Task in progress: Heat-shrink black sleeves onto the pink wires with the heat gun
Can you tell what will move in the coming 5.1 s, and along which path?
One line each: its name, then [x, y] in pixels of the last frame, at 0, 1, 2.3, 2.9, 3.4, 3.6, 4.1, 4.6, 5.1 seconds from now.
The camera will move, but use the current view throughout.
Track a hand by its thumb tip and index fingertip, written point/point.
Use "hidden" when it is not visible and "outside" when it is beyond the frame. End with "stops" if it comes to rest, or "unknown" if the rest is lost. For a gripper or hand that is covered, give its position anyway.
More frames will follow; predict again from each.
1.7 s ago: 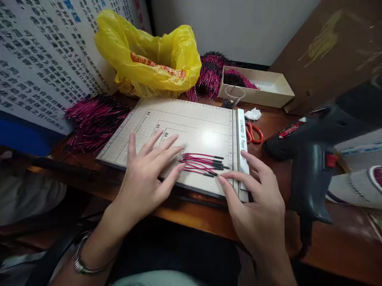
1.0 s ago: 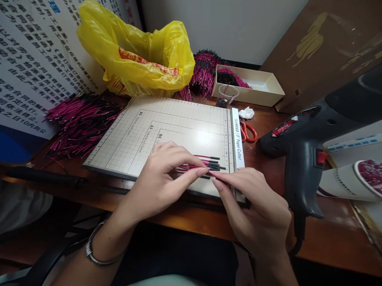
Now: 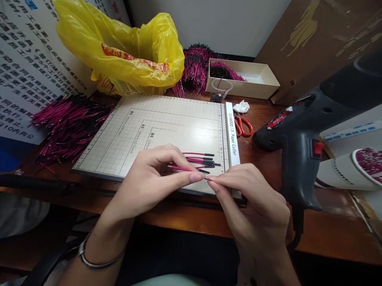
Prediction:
pink wire with black sleeve: [196, 173] [198, 174] [198, 177] [186, 175] [188, 172] [189, 171] [190, 176] [192, 186] [185, 181]
left hand: [202, 172]/[194, 179] [200, 164]/[191, 179] [189, 156]/[190, 179] [166, 161]/[169, 168] [175, 163]/[180, 169] [176, 163]/[178, 170] [180, 171]/[182, 176] [180, 179]/[179, 188] [173, 161]/[177, 168]
right hand: [213, 179]/[209, 183] [213, 179]/[208, 185] [212, 181]/[209, 189] [206, 173]/[205, 183] [210, 169]/[204, 170] [210, 168]/[204, 170] [210, 175]/[207, 182] [210, 183]/[209, 192] [206, 177]/[201, 184]

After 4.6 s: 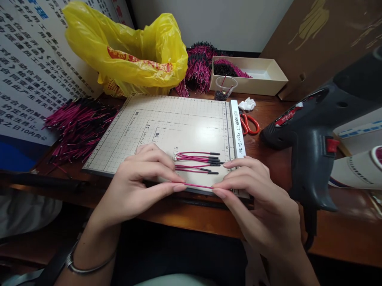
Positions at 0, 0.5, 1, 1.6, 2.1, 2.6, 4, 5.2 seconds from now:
pink wire with black sleeve: [198, 186] [190, 180] hidden hidden hidden hidden hidden hidden
pink wire with black sleeve: hidden hidden hidden [205, 168] [201, 180] [197, 190] [204, 189] [202, 176]
left hand: [186, 178]/[185, 188] [178, 160]/[183, 167] [190, 151]/[187, 159] [199, 161]/[199, 169] [199, 177]/[203, 183] [200, 187]/[198, 194] [194, 182]/[187, 191] [195, 158]/[191, 167]
right hand: [216, 182]/[216, 192] [212, 176]/[207, 183] [214, 167]/[214, 173] [220, 170]/[217, 175] [216, 177]/[213, 182] [213, 187]/[214, 196] [221, 184]/[222, 194] [225, 165]/[220, 160]

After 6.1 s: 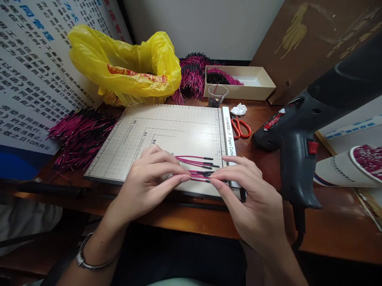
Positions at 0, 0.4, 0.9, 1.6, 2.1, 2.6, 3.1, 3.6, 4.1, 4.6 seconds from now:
bunch of pink wires with black sleeves: [196, 165] [196, 165] [196, 165] [196, 165] [196, 165] [196, 172] [197, 173] [195, 173] [196, 171] [199, 167]
pink wire with black sleeve: [201, 176] [215, 156] [210, 159] [203, 159] [197, 152] [201, 155] [201, 155] [201, 155] [201, 155] [198, 153]
left hand: [187, 174]/[190, 178] [176, 150]/[180, 153] [181, 160]/[182, 163] [190, 153]/[190, 159] [181, 149]/[181, 151] [189, 157]/[187, 163] [197, 164]/[197, 163] [189, 168]/[191, 177] [187, 161]/[193, 156] [209, 195]/[206, 165]
right hand: [213, 176]/[212, 182] [233, 163]/[227, 165] [223, 161]/[220, 156] [222, 163]/[215, 163] [219, 166]/[215, 165] [217, 168]/[213, 168] [218, 169]/[210, 169] [215, 171]/[207, 171] [225, 169]/[222, 155] [218, 170]/[215, 172]

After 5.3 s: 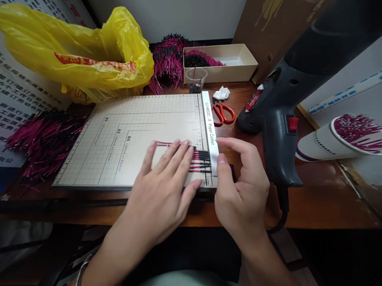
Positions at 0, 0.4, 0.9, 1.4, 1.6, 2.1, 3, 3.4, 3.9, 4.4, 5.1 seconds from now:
left hand: [200, 178]/[194, 147] [203, 169]/[201, 141] [205, 172]/[189, 142] [213, 178]/[207, 147] [204, 167]/[197, 138] [201, 170]/[202, 148] [210, 187]/[202, 157] [210, 184]/[204, 150] [197, 171]/[200, 141] [200, 173]/[203, 148] [200, 173]/[207, 145]
right hand: [224, 155]/[214, 144] [221, 156]/[213, 144] [220, 157]/[210, 145] [219, 158]/[210, 145] [219, 158]/[211, 145] [220, 158]/[214, 145] [224, 166]/[215, 143] [215, 169]/[207, 143] [211, 169]/[203, 142] stops

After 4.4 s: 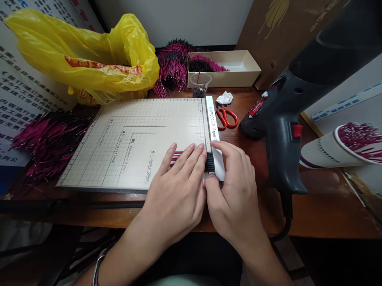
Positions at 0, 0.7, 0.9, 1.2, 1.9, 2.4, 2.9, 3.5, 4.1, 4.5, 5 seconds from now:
bunch of pink wires with black sleeves: [192, 160] [190, 161] [197, 162] [191, 161] [189, 160] [192, 161] [168, 150] [173, 150] stops
pink wire with black sleeve: hidden hidden hidden hidden hidden hidden hidden [177, 163] [175, 172] stops
left hand: [204, 178]/[207, 152] [204, 178]/[210, 149] [198, 171]/[201, 141] [213, 193]/[212, 163] [212, 190]/[211, 156] [206, 185]/[204, 155] [180, 172]/[181, 144] [173, 157]/[176, 164] [170, 167]/[172, 173] stops
right hand: [214, 172]/[208, 146] [216, 172]/[210, 146] [215, 172]/[210, 145] [220, 172]/[211, 147] [221, 171]/[216, 146] [222, 173]/[214, 147] [218, 172]/[210, 148] [201, 169]/[198, 146] [191, 203]/[187, 173] [198, 207]/[189, 176] [193, 191]/[188, 166]

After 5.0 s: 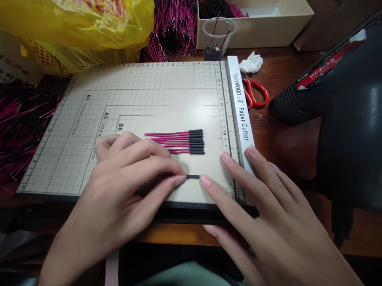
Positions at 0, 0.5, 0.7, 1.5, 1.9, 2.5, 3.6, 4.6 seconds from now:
pink wire with black sleeve: hidden hidden hidden [188, 153] [190, 152] [182, 164] [186, 166] [183, 166]
left hand: [177, 168]/[181, 178] [173, 172]/[174, 181] [176, 173]/[177, 181] [179, 156]/[182, 159] [185, 146]/[184, 156] [176, 158]/[177, 167] [180, 160]/[179, 172] [181, 144]/[182, 157]
right hand: [209, 201]/[203, 166] [211, 220]/[200, 182] [208, 220]/[204, 178] [194, 219]/[210, 157] [198, 211]/[210, 158] [197, 212]/[205, 170] [195, 213]/[203, 173] [191, 214]/[208, 155]

